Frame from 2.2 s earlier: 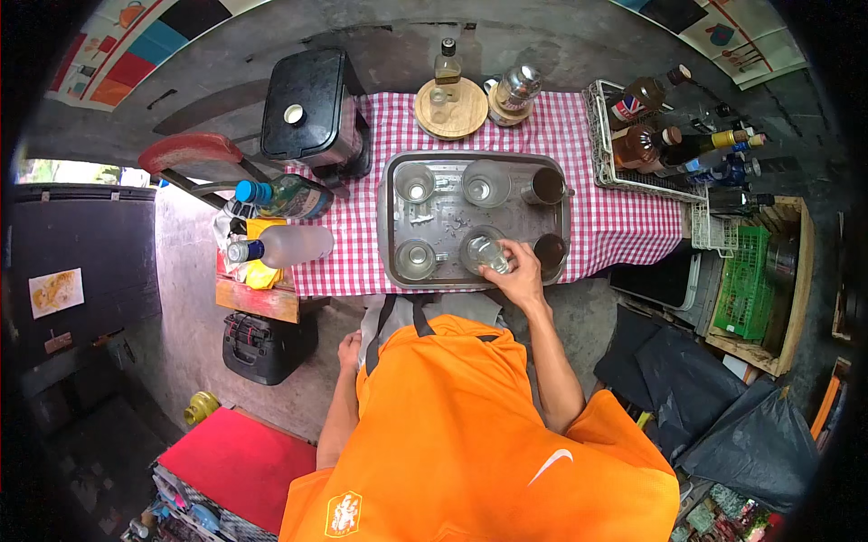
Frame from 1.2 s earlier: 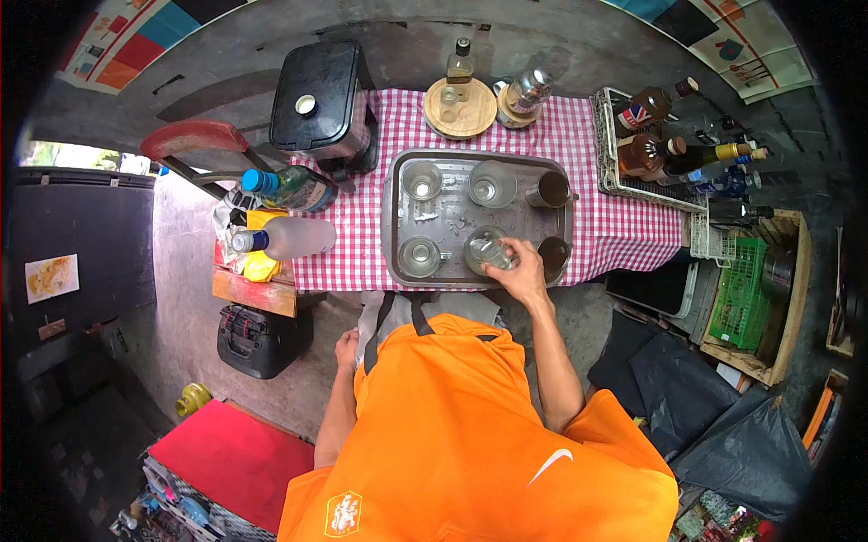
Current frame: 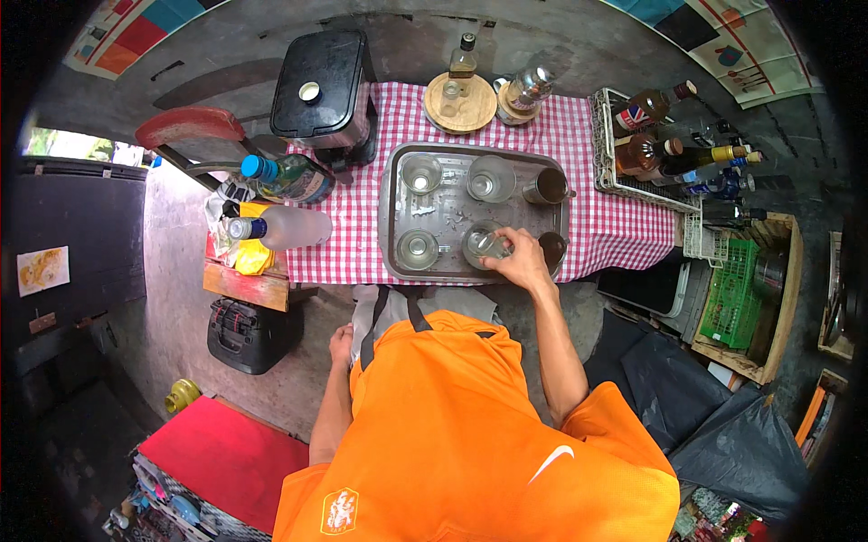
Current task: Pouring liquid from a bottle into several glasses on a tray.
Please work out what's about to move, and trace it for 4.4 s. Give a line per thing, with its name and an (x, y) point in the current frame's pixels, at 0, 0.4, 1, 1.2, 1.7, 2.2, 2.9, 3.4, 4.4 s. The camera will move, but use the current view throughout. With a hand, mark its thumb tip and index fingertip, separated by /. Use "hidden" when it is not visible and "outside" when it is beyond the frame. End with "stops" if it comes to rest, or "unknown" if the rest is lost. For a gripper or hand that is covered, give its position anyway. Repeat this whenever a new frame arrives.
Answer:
small clear shot glass: (496, 247) (504, 249) (534, 241) (486, 282) (361, 262) (385, 247) (374, 243) (365, 241) (365, 241)
frosted bottle with blue neck: (286, 228) (286, 228) (286, 228) (286, 228) (286, 228) (286, 228) (292, 228) (284, 251) (378, 298)
left hand: (350, 325)/(350, 327) (352, 324)/(353, 325) (352, 337)/(354, 337) (341, 354)/(346, 350) (312, 333)/(320, 339) (278, 313)/(281, 316) (282, 294)/(288, 294) (279, 323)/(282, 322) (286, 315)/(288, 316)
right hand: (487, 262)/(499, 236) (502, 267)/(512, 239) (528, 260)/(538, 232) (482, 304)/(489, 276) (349, 279)/(359, 252) (370, 254)/(399, 230) (290, 241)/(329, 202) (286, 255)/(312, 220) (383, 318)/(407, 291)

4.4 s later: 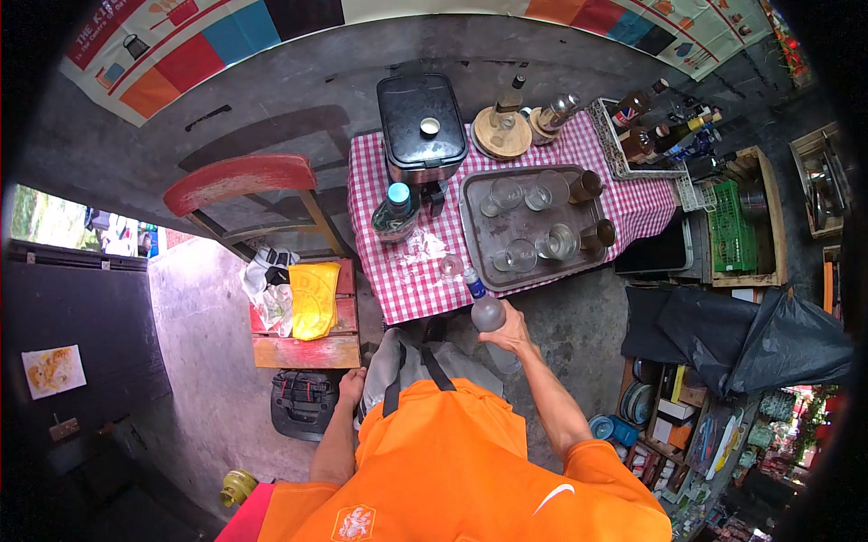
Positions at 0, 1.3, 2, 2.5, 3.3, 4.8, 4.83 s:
frosted bottle with blue neck: (487, 312) (493, 329) stops

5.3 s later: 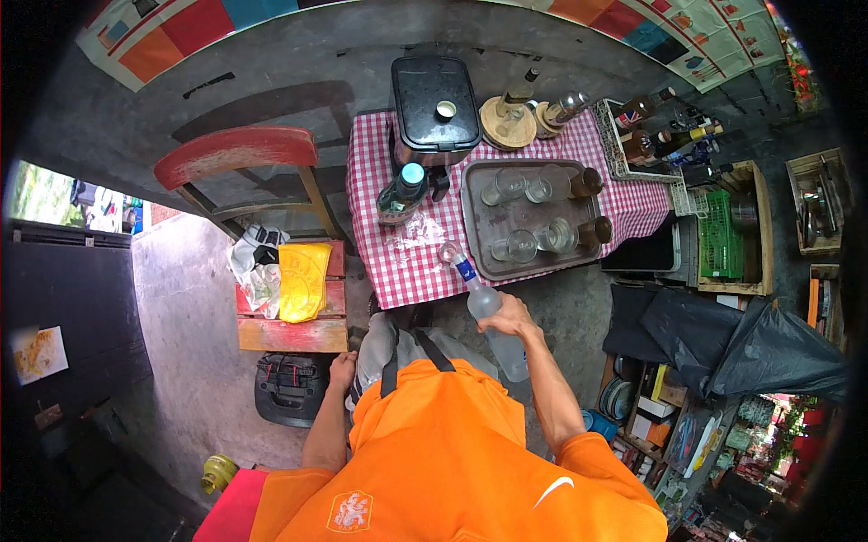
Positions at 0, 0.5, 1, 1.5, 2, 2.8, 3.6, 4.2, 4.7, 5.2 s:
frosted bottle with blue neck: (492, 318) (492, 319) (493, 319) (493, 319) (493, 319) (490, 314) (454, 268) (416, 237) (415, 245) (413, 247)
right hand: (484, 328)/(493, 303) (484, 328)/(492, 305) (485, 329)/(493, 305) (485, 329)/(493, 306) (485, 328)/(492, 304) (482, 324)/(489, 300) (442, 290)/(458, 248) (402, 252)/(429, 223) (398, 260)/(440, 225) (447, 273)/(477, 247)

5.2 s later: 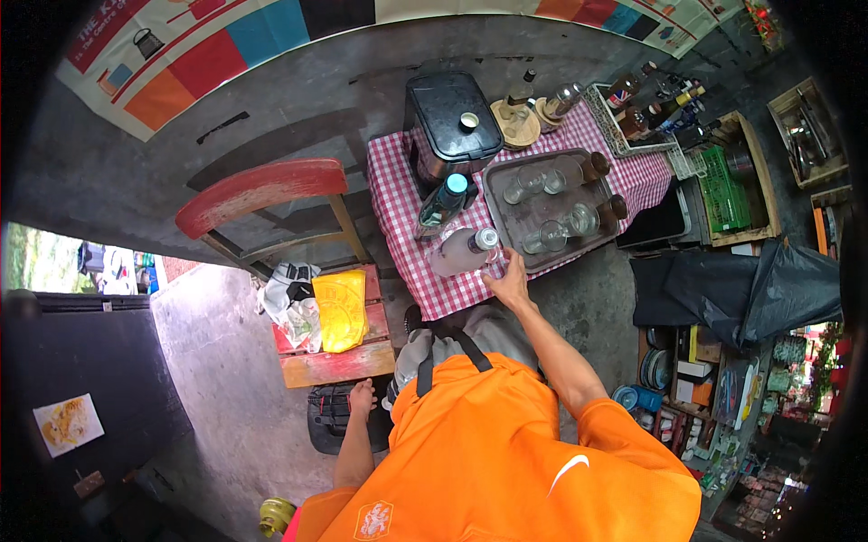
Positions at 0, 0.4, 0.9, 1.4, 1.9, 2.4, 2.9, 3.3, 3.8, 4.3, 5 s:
small clear shot glass: (496, 266) (489, 255) (537, 258) (604, 237) (593, 229) (587, 227) (585, 224) (584, 222) (583, 223) (585, 219) (596, 212)
left hand: (370, 379)/(372, 383) (380, 390)/(381, 394) (444, 385)/(445, 384) (463, 374)/(464, 375) (450, 367)/(447, 368) (450, 367)/(448, 367) stops
right hand: (485, 276)/(509, 246) (481, 267)/(491, 242) (537, 269)/(535, 243) (602, 245)/(604, 223) (591, 237)/(593, 215) (588, 237)/(588, 216) (587, 235)/(585, 213) (586, 233)/(585, 209) (586, 234)/(583, 211) (589, 231)/(582, 207) (603, 223)/(595, 201)

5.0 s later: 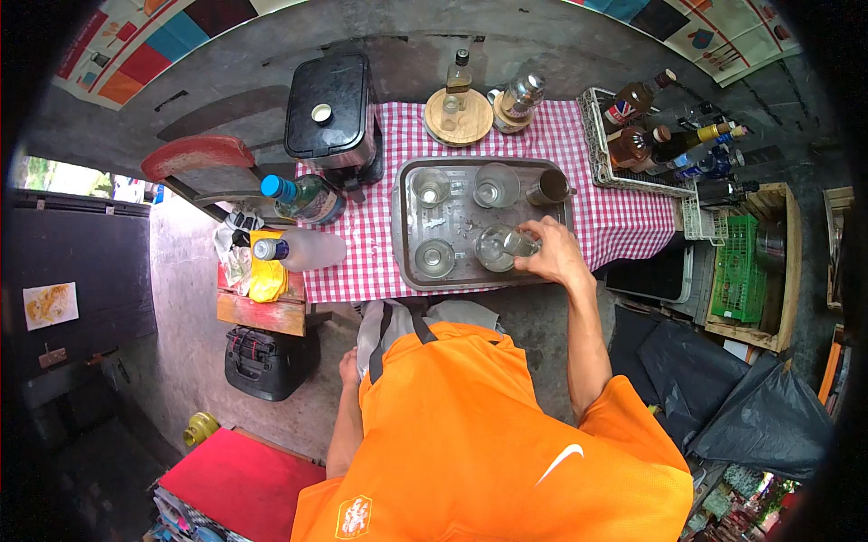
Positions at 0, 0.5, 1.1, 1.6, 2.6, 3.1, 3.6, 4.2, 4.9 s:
small clear shot glass: (521, 244) (571, 221) (610, 223) (515, 266) (398, 248) hidden hidden hidden hidden
frosted bottle with blue neck: (306, 249) (306, 249) (306, 249) (306, 249) (306, 249) (306, 249) (313, 243) (312, 248) (347, 334)
left hand: (353, 349)/(357, 348) (353, 344)/(357, 345) (349, 347)/(354, 345) (354, 365)/(360, 363) (328, 371)/(333, 370) (292, 339)/(295, 342) (310, 356)/(311, 357) (295, 369)/(298, 366) (303, 368)/(305, 364)
right hand: (521, 261)/(526, 230) (578, 242)/(572, 203) (621, 249)/(610, 199) (501, 274)/(515, 259) (386, 259)/(400, 235) (300, 260)/(304, 241) (299, 240)/(303, 235) (304, 231)/(306, 234) (318, 286)/(320, 256)

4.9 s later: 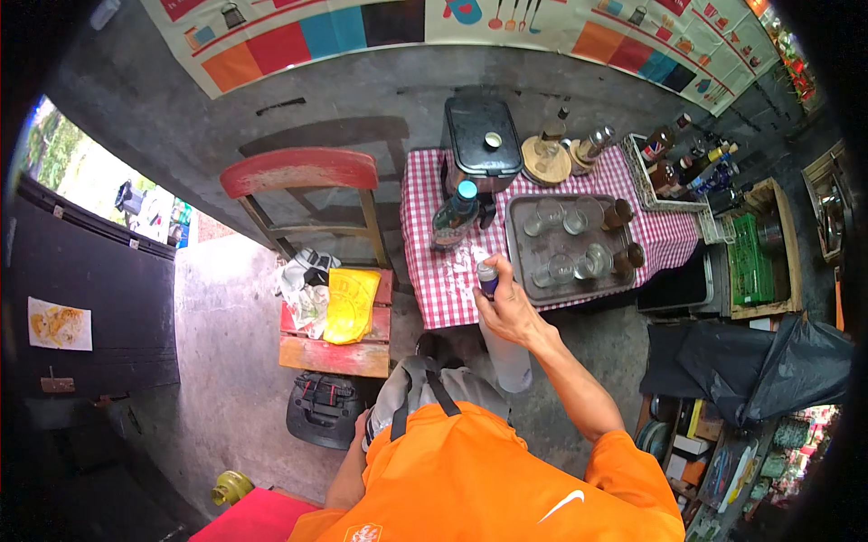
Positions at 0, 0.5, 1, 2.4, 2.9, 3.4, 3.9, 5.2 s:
frosted bottle with blue neck: (503, 339) (534, 365) (531, 361) (536, 362) (537, 362) stops
left hand: (376, 415)/(376, 411) (382, 422)/(381, 420) (386, 381)/(386, 378) (384, 382)/(385, 382) (386, 387)/(385, 385) (387, 382)/(387, 381) (385, 376)/(385, 374) (400, 345)/(399, 348)
right hand: (479, 293)/(491, 260) (516, 316)/(523, 288) (513, 309)/(521, 279) stops

